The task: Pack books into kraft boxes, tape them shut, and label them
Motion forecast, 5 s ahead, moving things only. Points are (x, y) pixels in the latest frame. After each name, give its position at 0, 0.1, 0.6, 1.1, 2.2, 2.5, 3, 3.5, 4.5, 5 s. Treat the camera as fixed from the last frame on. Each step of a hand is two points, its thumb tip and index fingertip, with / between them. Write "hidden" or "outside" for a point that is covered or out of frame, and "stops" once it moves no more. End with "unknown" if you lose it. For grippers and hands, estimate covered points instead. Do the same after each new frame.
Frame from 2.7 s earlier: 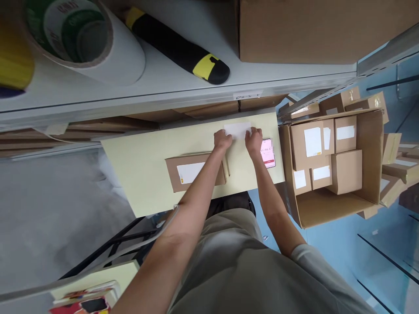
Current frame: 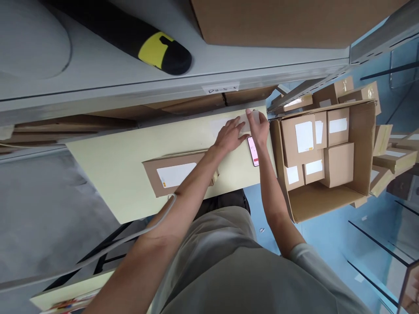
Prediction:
white adhesive label: (243, 123) (245, 123) (246, 122) (261, 124) (152, 227) (97, 249) outside outside (45, 295) (66, 272)
left hand: (247, 135)/(244, 122) (245, 136)/(242, 122) (241, 141)/(239, 123) (241, 143)/(239, 124) (124, 244)/(156, 214) (56, 263)/(106, 233) outside/(47, 286) outside/(27, 297) (45, 303)/(52, 298) (80, 272)/(84, 269)

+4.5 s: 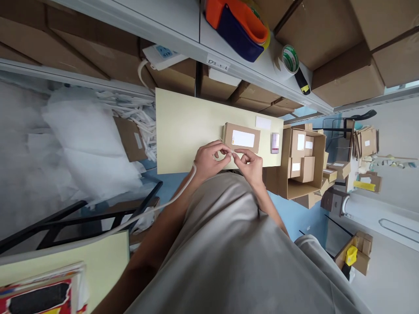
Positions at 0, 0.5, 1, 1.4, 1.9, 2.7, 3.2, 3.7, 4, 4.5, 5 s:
white adhesive label: (230, 153) (224, 152) (229, 152) (241, 153) (246, 140) (251, 148) (254, 148) (250, 148) (246, 150) (246, 142) (243, 138)
left hand: (231, 156)/(231, 156) (225, 157)/(225, 157) (143, 128)/(141, 129) (217, 138)/(210, 129) (245, 148)/(237, 148) (249, 149)/(245, 148) (252, 151)/(252, 150) (245, 151)/(238, 141) (237, 150)/(227, 141) (235, 140)/(229, 133) (234, 132)/(230, 128)
right hand: (231, 151)/(233, 153) (230, 155)/(231, 158) (241, 156)/(242, 160) (251, 156)/(251, 159) (240, 160)/(238, 160) (256, 145)/(254, 142) (261, 143)/(258, 142) (261, 147)/(257, 148) (261, 148)/(257, 149) (258, 144)/(257, 148) (254, 137)/(254, 141)

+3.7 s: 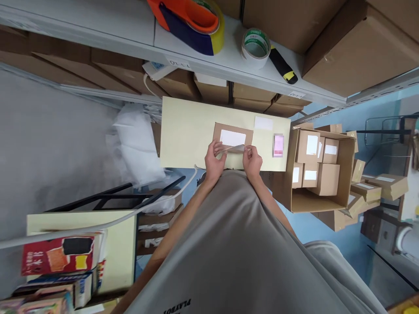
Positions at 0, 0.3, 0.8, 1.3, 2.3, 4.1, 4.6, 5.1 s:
white adhesive label: (233, 149) (229, 151) (233, 143) (234, 139) stops
left hand: (227, 152)/(219, 140) (220, 150)/(211, 141) (221, 140)/(215, 133) (223, 132)/(220, 128) (224, 133)/(221, 130) unknown
right hand: (246, 148)/(244, 149) (245, 150)/(243, 151) (246, 145)/(246, 149) (245, 137)/(246, 142) (245, 138)/(245, 142) (239, 143)/(244, 144) (246, 138)/(246, 136) (232, 146)/(236, 135)

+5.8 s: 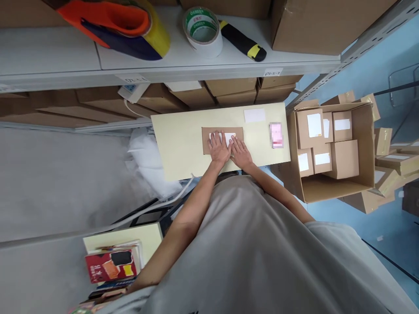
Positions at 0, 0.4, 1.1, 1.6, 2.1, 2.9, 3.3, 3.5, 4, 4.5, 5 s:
small flat taped kraft box: (223, 140) (223, 140) (223, 140) (241, 158) (253, 171) (326, 186) (323, 180) (318, 180) hidden hidden hidden
left hand: (232, 141)/(224, 131) (230, 152)/(221, 142) (212, 156)/(193, 146) (224, 160)/(217, 149) (235, 167)/(235, 160) (318, 194)/(315, 189) unknown
right hand: (230, 156)/(230, 140) (231, 153)/(227, 140) (236, 157)/(244, 143) (255, 163)/(262, 154) (275, 181)/(276, 174) (342, 187)/(342, 182) (340, 181)/(341, 178) (336, 180)/(335, 176) (297, 177)/(296, 170) (210, 207)/(213, 193) (114, 256)/(116, 246)

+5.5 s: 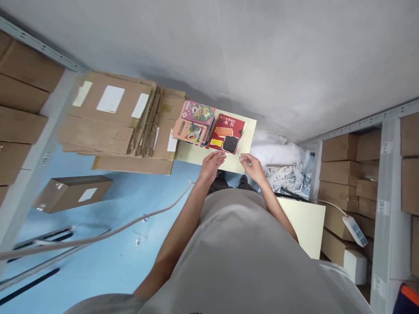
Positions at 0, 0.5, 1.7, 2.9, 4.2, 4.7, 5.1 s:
small salmon-pink picture book: (190, 132) (193, 134) (189, 135) (306, 246) (328, 295) (324, 288) (333, 296)
left hand: (222, 153)/(221, 153) (182, 133)/(174, 124) (183, 135)/(184, 129) (304, 258)/(299, 245) outside/(325, 302) (328, 297)/(317, 276) outside/(324, 310)
right hand: (239, 159)/(238, 156) (202, 144)/(202, 141) (190, 133)/(196, 138) (305, 271)/(299, 264) outside/(328, 304) outside/(327, 304) outside/(327, 297)

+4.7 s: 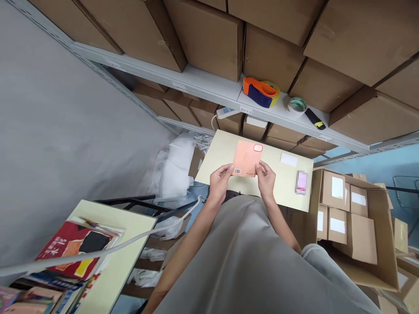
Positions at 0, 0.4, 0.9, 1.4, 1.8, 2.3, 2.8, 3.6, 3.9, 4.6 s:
left hand: (234, 166)/(234, 165) (240, 171)/(244, 171) (234, 161)/(236, 164) (240, 166)/(239, 167) (239, 164)/(234, 158) (240, 165)/(240, 166) (236, 162)/(233, 160) (251, 174)/(247, 167) (236, 163)/(236, 164) (247, 168)/(242, 159)
right hand: (257, 163)/(256, 160) (238, 169)/(239, 163) (255, 163)/(251, 160) (246, 165)/(247, 158) (256, 163)/(252, 160) (251, 163)/(251, 157) (256, 163)/(251, 161) (252, 163)/(249, 161) (255, 164)/(251, 161) (257, 162)/(253, 159)

